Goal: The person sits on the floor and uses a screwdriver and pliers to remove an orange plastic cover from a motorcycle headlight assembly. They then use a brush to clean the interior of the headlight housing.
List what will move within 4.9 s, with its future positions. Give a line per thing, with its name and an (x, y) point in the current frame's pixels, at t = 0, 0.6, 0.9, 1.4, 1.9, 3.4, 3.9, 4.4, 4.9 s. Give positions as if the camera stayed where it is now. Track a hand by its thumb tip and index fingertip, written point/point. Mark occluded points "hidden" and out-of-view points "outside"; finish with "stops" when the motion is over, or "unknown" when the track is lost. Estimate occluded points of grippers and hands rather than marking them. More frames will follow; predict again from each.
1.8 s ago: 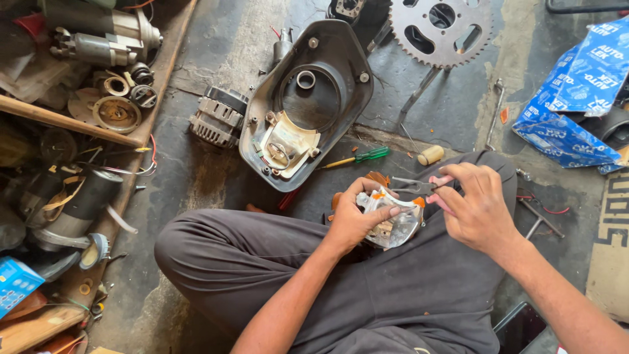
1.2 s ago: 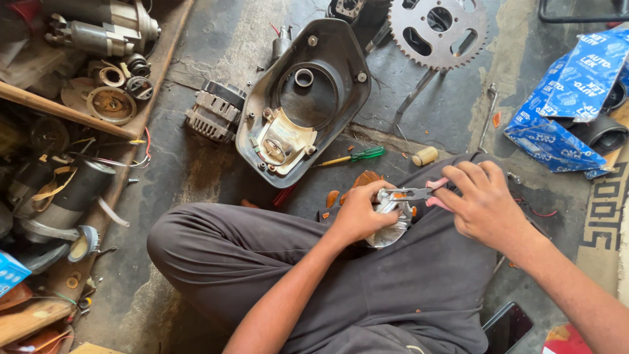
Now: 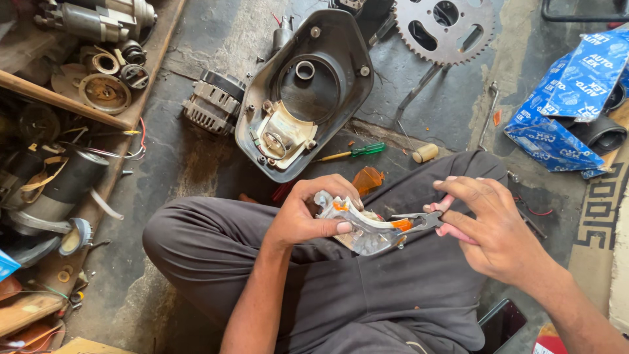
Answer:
white and chrome lamp assembly with orange fragments: (364, 226) (357, 230) (353, 230) (358, 214) (380, 231) (377, 225) (377, 219) (375, 216) (369, 211)
pink-handled pliers: (438, 219) (436, 225) (435, 229) (448, 203) (447, 232) (440, 237) (443, 223) (454, 224) (438, 222)
left hand: (348, 230)/(351, 206) (352, 234)/(354, 209) (353, 237)/(356, 209) (340, 209)/(333, 189) (373, 214)/(374, 198) (382, 179)/(369, 186) (377, 170)/(365, 179) (382, 164)/(365, 180) (364, 154)/(352, 174)
right hand: (454, 230)/(440, 225) (450, 236)/(437, 224) (443, 242)/(437, 226) (463, 219)/(455, 216) (468, 247)/(451, 235) (459, 256)/(441, 234) (452, 235)/(447, 223) (475, 241)/(454, 224) (456, 244)/(440, 222)

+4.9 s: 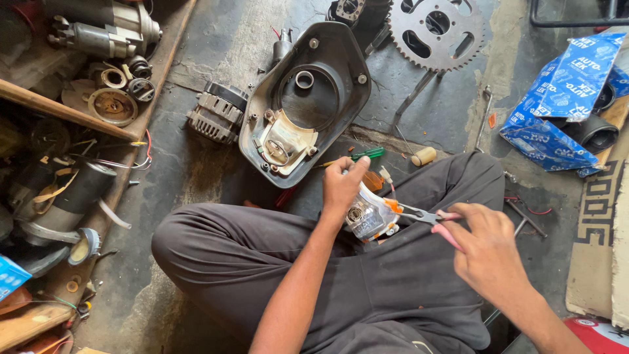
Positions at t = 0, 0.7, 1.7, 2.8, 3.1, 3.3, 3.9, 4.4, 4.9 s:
white and chrome lamp assembly with orange fragments: (371, 213) (371, 213) (397, 202) (377, 195) (372, 193) (381, 216) (386, 240) (391, 230) (389, 229)
pink-handled pliers: (438, 221) (440, 219) (451, 205) (484, 186) (494, 180) (476, 208) (441, 217) (430, 217) (427, 215)
left hand: (365, 159)/(353, 178) (358, 162)/(351, 174) (417, 215)/(397, 174) (312, 158)/(313, 125) (360, 198)/(353, 166) (356, 200)/(366, 182) (366, 223)/(384, 208) (385, 212)/(371, 184) (388, 210)/(367, 195)
right hand: (457, 243)/(440, 222) (441, 230)/(453, 222) (442, 234)/(437, 224) unknown

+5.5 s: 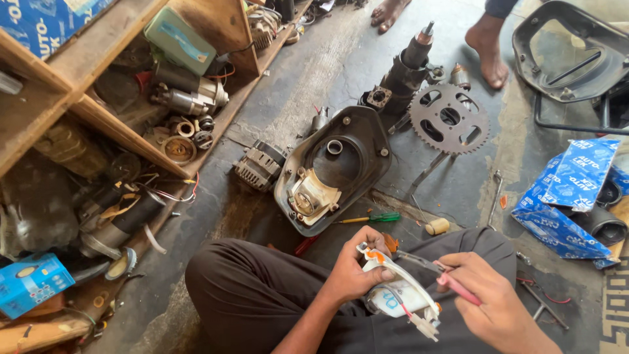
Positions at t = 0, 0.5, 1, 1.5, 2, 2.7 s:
white and chrome lamp assembly with orange fragments: (397, 289) (373, 274) (371, 276) (373, 274) (367, 270) (369, 285)
pink-handled pliers: (445, 276) (455, 298) (439, 309) (437, 307) (440, 312) (450, 330)
left hand: (394, 274)/(380, 252) (365, 252)/(354, 235) (360, 256)/(356, 238) (362, 251)/(358, 237) (349, 244)/(352, 233) (364, 263)/(360, 242)
right hand: (463, 297)/(444, 283) (474, 320)/(457, 301) (452, 323)/(440, 311) (442, 332)/(437, 324) (459, 338)/(437, 319) (469, 349)/(456, 341)

